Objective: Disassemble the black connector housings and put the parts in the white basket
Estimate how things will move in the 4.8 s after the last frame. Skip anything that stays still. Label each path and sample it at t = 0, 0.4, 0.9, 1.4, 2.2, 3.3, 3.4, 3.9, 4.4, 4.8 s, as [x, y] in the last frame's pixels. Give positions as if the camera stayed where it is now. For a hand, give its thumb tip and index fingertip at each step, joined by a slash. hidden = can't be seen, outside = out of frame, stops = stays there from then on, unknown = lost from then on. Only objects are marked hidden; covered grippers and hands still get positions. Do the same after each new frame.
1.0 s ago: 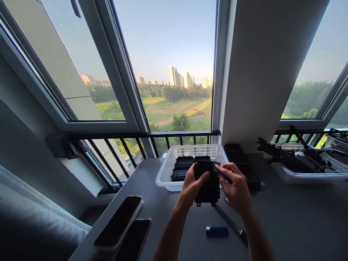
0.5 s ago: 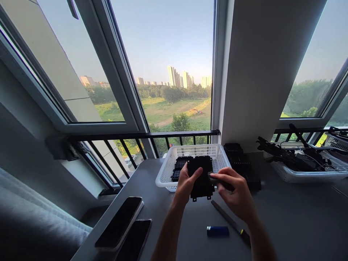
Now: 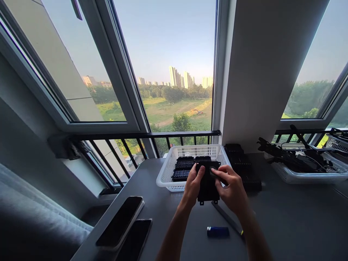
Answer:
black connector housing: [208, 182] [199, 176] [208, 181] [206, 179] [199, 176] [200, 177] [208, 187] [200, 173] [202, 162] [215, 166]
small gray cloth: [220, 178] [221, 184] [215, 181] [223, 177] [212, 184] [218, 179] [224, 172] [205, 197] [219, 171] [230, 165]
left hand: [205, 166]/[206, 164] [195, 162]/[196, 161] [201, 165]/[205, 167] [198, 163]/[202, 164] [188, 159]/[201, 164] [187, 159]/[201, 160] [196, 162]/[210, 165] [189, 163]/[193, 163] [199, 166]/[192, 160] [210, 170]/[204, 164]
right hand: [216, 179]/[209, 170] [217, 186]/[209, 180] [213, 181]/[204, 172] [219, 178]/[212, 168] [212, 188]/[202, 179] [215, 182]/[207, 173] [222, 174]/[216, 163] [207, 199]/[196, 199] [219, 172]/[216, 167] [229, 164]/[228, 159]

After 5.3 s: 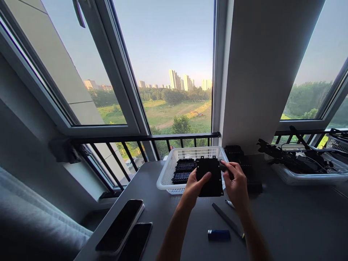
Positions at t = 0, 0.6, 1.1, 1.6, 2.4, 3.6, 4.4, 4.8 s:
black connector housing: [209, 177] [203, 174] [203, 174] [201, 177] [212, 190] [213, 174] [211, 171] [210, 170]
small gray cloth: [226, 170] [219, 178] [219, 182] [218, 191] [211, 246] stops
white marker pen: [230, 204] [230, 204] [230, 204] [230, 204] [230, 204] [230, 204] [261, 186] [229, 173]
left hand: [212, 173]/[211, 167] [205, 170]/[203, 163] [205, 170]/[202, 163] [203, 173]/[201, 165] [207, 188]/[203, 195] [207, 179]/[204, 171] [206, 176]/[202, 168] [205, 176]/[202, 168]
right hand: [226, 171]/[220, 162] [219, 180]/[210, 170] [219, 184]/[210, 176] [220, 190]/[213, 197] [234, 192]/[222, 187] [234, 202]/[234, 196] [250, 184]/[246, 177] [219, 174]/[218, 180]

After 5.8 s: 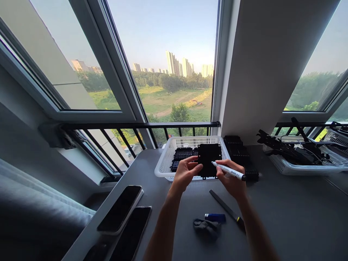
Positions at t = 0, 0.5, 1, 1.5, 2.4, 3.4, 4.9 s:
black connector housing: [209, 160] [209, 162] [216, 167] [214, 169] [196, 173] [202, 162] hidden
white marker pen: [229, 170] [230, 170] [233, 167] [254, 173] [235, 198] [242, 210] [242, 210]
left hand: [205, 165]/[201, 157] [206, 166]/[202, 159] [212, 172]/[210, 164] [211, 172]/[208, 165] [188, 167]/[190, 162] [198, 155]/[196, 155] unknown
right hand: [218, 168]/[215, 165] [219, 167]/[216, 162] [224, 163]/[221, 155] [241, 174]/[245, 160] [240, 206]/[230, 198] [209, 155]/[211, 153] unknown

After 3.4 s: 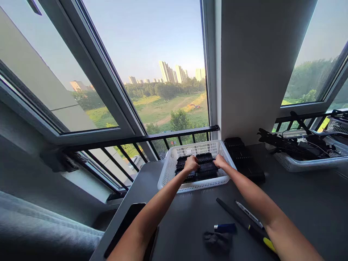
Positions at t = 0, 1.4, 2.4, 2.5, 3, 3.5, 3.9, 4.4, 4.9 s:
black connector housing: [253, 174] [253, 174] [253, 174] [254, 180] [269, 196] [230, 236] [225, 236] [209, 222] [208, 216]

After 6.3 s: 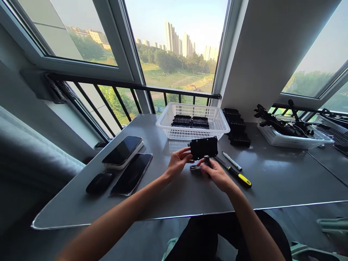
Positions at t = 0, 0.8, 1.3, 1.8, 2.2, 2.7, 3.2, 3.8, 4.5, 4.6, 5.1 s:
black connector housing: [204, 148] [211, 156] [211, 157] [210, 155] [208, 153] [207, 153] [209, 154] [205, 150] [203, 152] [203, 154] [200, 151]
blue lighter: [207, 162] [199, 170] [200, 169] [206, 166] [214, 162] [218, 161] [205, 167] [204, 165] [220, 155] [220, 155] [214, 160]
left hand: [194, 155]/[193, 148] [197, 161]/[199, 156] [197, 162]/[200, 157] [197, 161]/[198, 154] [195, 159]/[196, 153] [195, 157]/[196, 152] [196, 161]/[198, 154] [195, 157]/[194, 151] [196, 155]/[199, 155] [196, 156]/[198, 156] [197, 159]/[194, 154]
right hand: [200, 164]/[198, 166] [200, 162]/[200, 170] [202, 162]/[201, 168] [208, 158]/[208, 164] [218, 155]/[217, 160] [222, 154]/[221, 159] [207, 158]/[207, 164] [202, 159]/[203, 164] [210, 154]/[215, 155] [210, 154]/[215, 155] [216, 151]/[214, 159]

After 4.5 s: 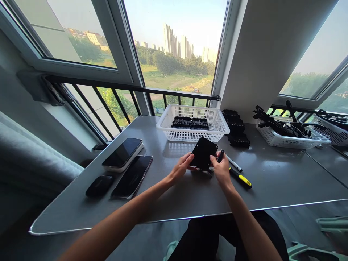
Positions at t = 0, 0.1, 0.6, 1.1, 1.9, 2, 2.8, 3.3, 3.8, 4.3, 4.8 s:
black connector housing: [204, 154] [204, 155] [201, 153] [207, 154] [208, 156] [207, 156] [199, 149] [199, 151] [208, 157] [205, 153] [208, 156]
blue lighter: [220, 157] [220, 157] [215, 161] [208, 167] [212, 165] [213, 164] [216, 158] [220, 157] [229, 153] [208, 164] [203, 173]
left hand: [197, 157]/[200, 156] [196, 157]/[199, 158] [198, 161]/[195, 156] [199, 166]/[198, 162] [197, 166]/[199, 163] [197, 166]/[198, 162] [196, 158]/[192, 154] [195, 157]/[186, 148] [198, 161]/[198, 156] [197, 159]/[195, 153] [199, 162]/[198, 157]
right hand: [210, 155]/[216, 156] [210, 156]/[216, 157] [217, 152]/[215, 160] [208, 159]/[208, 167] [215, 157]/[213, 164] [216, 157]/[214, 163] [207, 157]/[212, 162] [208, 156]/[216, 154] [221, 150]/[225, 152] [203, 159]/[205, 165] [202, 161]/[203, 172]

